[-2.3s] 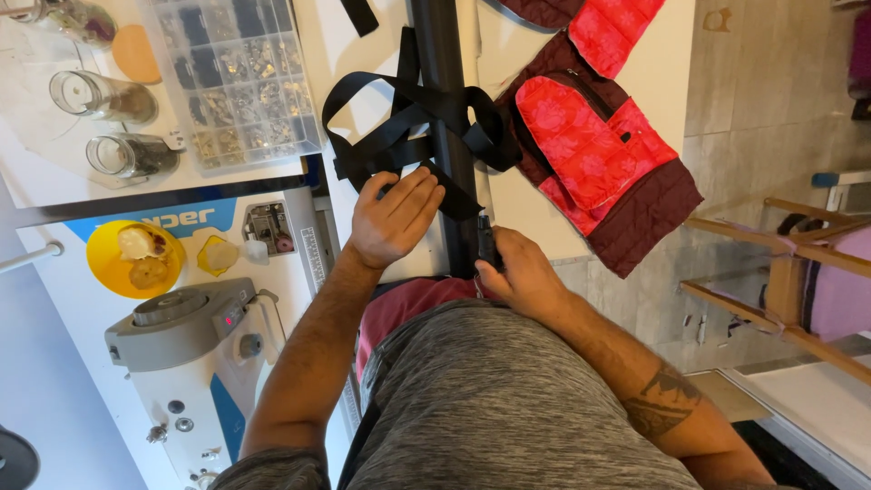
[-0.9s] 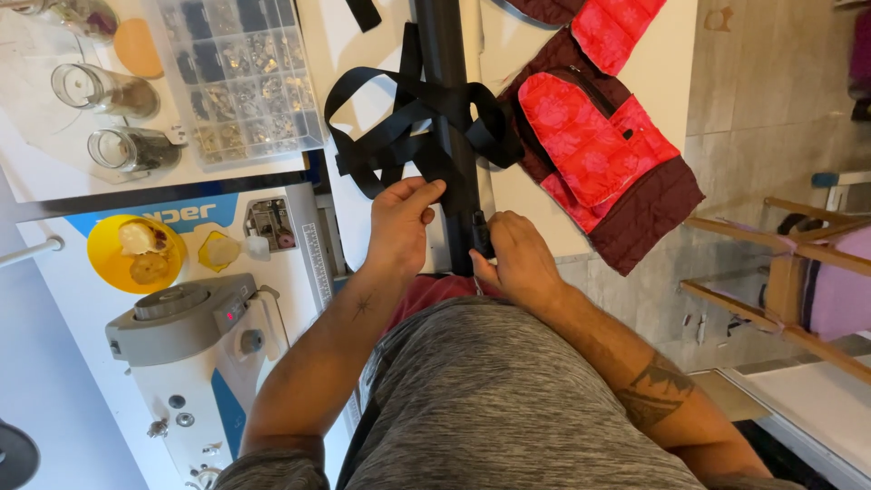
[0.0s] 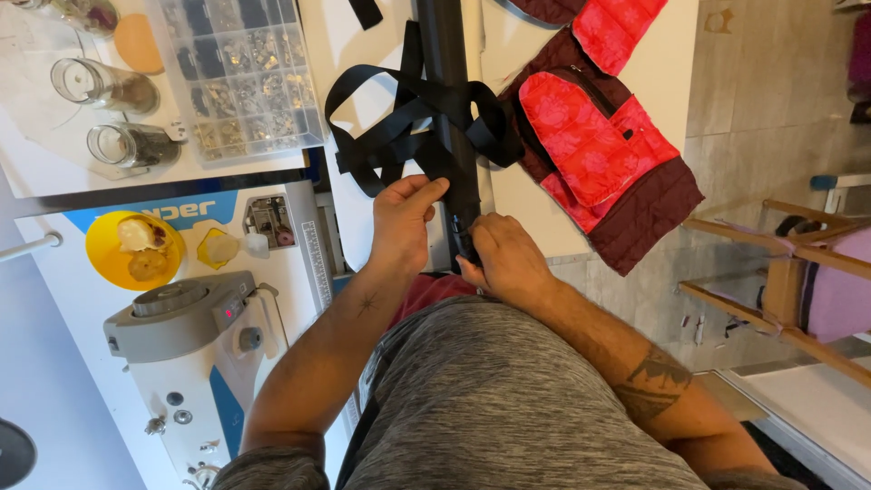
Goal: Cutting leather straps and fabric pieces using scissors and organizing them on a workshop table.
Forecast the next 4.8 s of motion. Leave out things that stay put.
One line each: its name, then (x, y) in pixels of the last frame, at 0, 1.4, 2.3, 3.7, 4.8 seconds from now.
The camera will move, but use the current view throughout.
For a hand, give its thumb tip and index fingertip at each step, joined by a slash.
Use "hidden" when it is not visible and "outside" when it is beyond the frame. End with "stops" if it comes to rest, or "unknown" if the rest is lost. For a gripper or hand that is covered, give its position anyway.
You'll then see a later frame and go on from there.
black and red torch lighter: (465, 241) (514, 243) (526, 256) (510, 257) (488, 242)
long black strap: (388, 129) (388, 129) (408, 109) (577, 158) (495, 165)
short curled black strap piece: (449, 184) (336, 51) (340, 23) stops
left hand: (448, 182)/(441, 186) (352, 64)/(344, 63) (417, 62)/(398, 55) (446, 126)/(461, 118) (469, 166)/(474, 162)
right hand: (456, 255)/(472, 238) (501, 252)/(520, 253) (513, 269)/(535, 270) (500, 277)/(510, 259) (485, 263)/(493, 245)

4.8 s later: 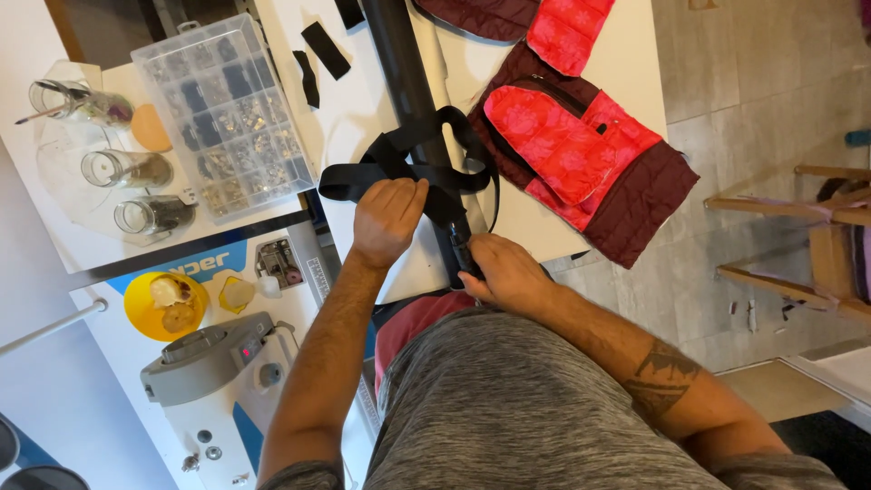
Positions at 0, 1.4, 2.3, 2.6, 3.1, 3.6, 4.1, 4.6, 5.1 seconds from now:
black and red torch lighter: (463, 253) (476, 248) (594, 131) (677, 106) (722, 78) (626, 104) (537, 127) (453, 149) (475, 200)
long black strap: (415, 184) (382, 170) (463, 186) (479, 187) (503, 178) (552, 162) (380, 148) (357, 94) (370, 107)
left hand: (422, 186)/(427, 181) (411, 182)/(401, 198) (424, 247)/(419, 245) (383, 274)/(380, 273) (362, 304)/(364, 292) (324, 362)/(342, 308) (335, 448)/(327, 460) (384, 184)/(389, 185) (417, 214)/(434, 219)
right hand: (461, 273)/(469, 255) (461, 272)/(474, 241) (528, 141)/(561, 143) (626, 94)/(658, 106) (683, 52)/(708, 71) outside outside (418, 160)/(430, 169) (443, 227)/(465, 218)

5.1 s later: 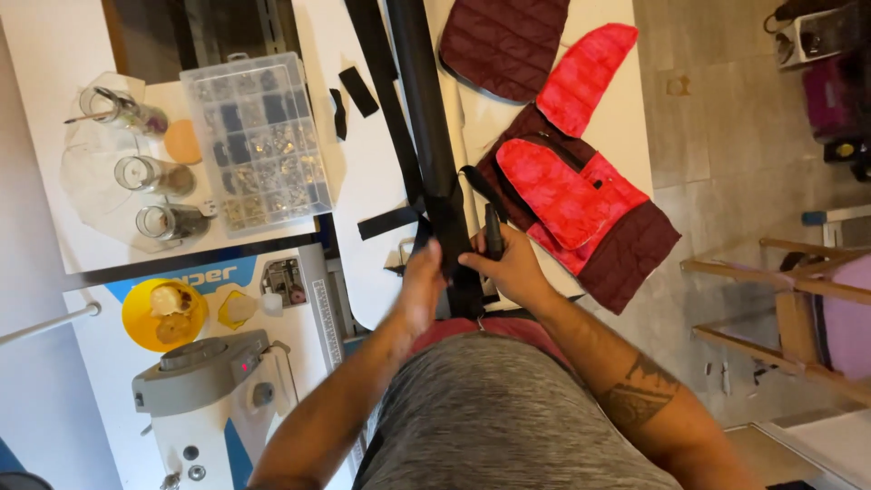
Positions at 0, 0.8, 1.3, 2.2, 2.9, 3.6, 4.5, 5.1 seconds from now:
black and red torch lighter: (493, 234) (533, 247) (496, 289) (484, 296) (487, 294) (481, 300) (498, 298) (498, 304)
long black strap: (403, 143) (444, 169) (437, 163) (427, 168) (424, 173) (423, 173) (398, 201) (375, 265)
left hand: (437, 243)/(450, 249) (482, 242)/(475, 261) (450, 228)/(445, 254) (448, 233)/(442, 257) (448, 234)/(440, 261) (444, 237)/(437, 264) (359, 323)/(352, 334) (376, 322)/(370, 328)
right hand: (461, 256)/(482, 250) (500, 262)/(516, 259) (489, 307)/(495, 287) (479, 314)/(488, 291) (481, 311)/(491, 291) (478, 318)/(488, 295) (481, 318)/(495, 294) (486, 328)/(501, 304)

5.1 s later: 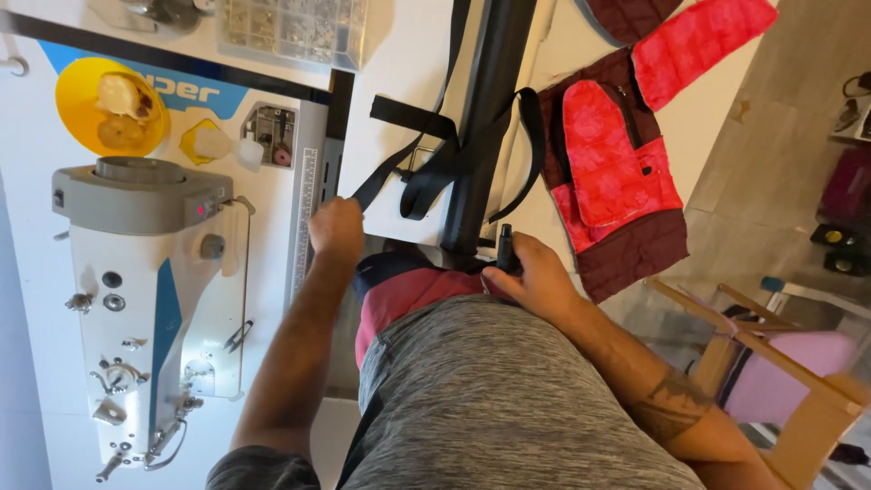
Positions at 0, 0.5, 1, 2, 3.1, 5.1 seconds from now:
black and red torch lighter: (505, 250) (543, 256) (542, 235) (519, 251) (524, 239) hidden
long black strap: (401, 152) (471, 29) stops
long black strap: (483, 143) (485, 136) (520, 133) (566, 153) (559, 158) (648, 159)
left hand: (359, 220)/(351, 223) (448, 127)/(444, 118) (463, 152)/(467, 145) (492, 159)/(507, 154) (487, 158)/(499, 155) (330, 324)/(330, 327)
right hand: (484, 270)/(506, 251) (519, 274)/(540, 260) (519, 246)/(528, 244) (505, 265)/(522, 254) (507, 248)/(522, 236) outside

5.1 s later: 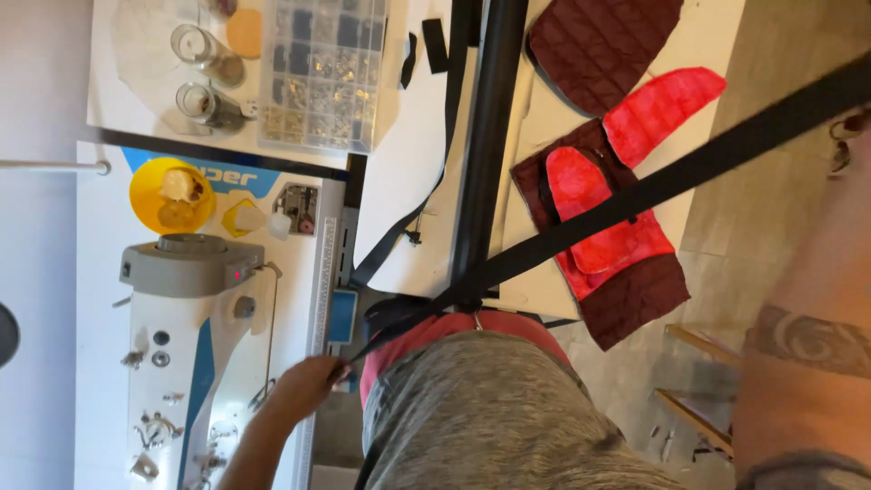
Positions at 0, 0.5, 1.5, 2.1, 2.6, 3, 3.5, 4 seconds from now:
black and red torch lighter: hidden hidden (505, 252) (505, 272) (487, 276) (483, 281) (475, 287) (481, 279)
long black strap: (612, 211) (401, 106) (430, 126) (426, 122) (428, 128) stops
left hand: (347, 375)/(347, 378) (361, 353)/(360, 357) (465, 205)/(500, 208) (456, 208)/(455, 220) stops
right hand: (869, 47)/outside outside (469, 263)/(492, 265) (491, 283)/(504, 281) (478, 287)/(491, 272) (474, 294)/(488, 275) (466, 302)/(479, 284) (472, 292)/(487, 276)

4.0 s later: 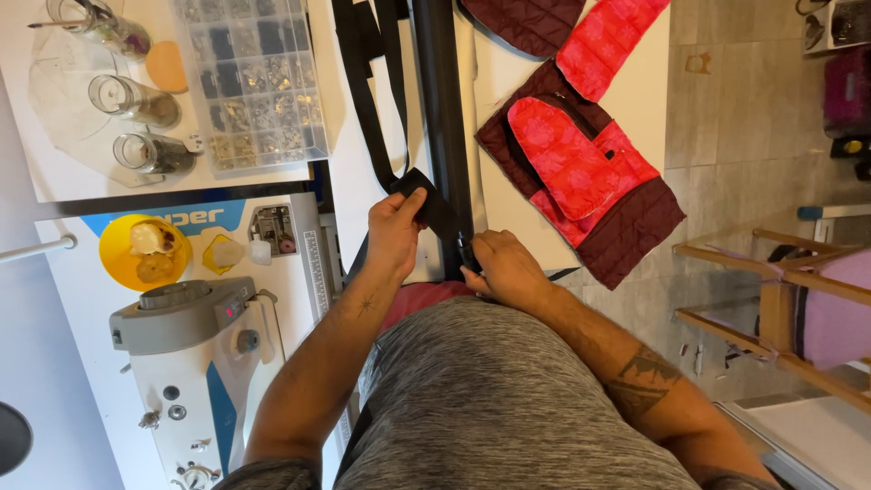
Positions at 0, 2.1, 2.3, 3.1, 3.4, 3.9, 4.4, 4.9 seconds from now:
black and red torch lighter: (467, 253) (522, 216) stops
long black strap: (399, 93) (407, 119) (391, 141) (619, 407) (554, 371) (535, 340) (513, 316) (543, 331)
long black strap: (369, 117) hidden (719, 432) (609, 365) (589, 359) (591, 322) (569, 321) (568, 341)
short curled black strap piece: (344, 50) (344, 50) (344, 50) (344, 50) (344, 50) (366, 77) hidden hidden
short flat black strap piece: (367, 31) (367, 31) (367, 31) (367, 31) (367, 31) (370, 85) hidden hidden
left hand: (424, 192)/(423, 207) (412, 162)/(394, 116) (389, 162)/(381, 124) (641, 477)/(632, 467) (501, 267)/(503, 246) (359, 87)/(367, 34) (398, 31)/(406, 16) (392, 6)/(397, 6)

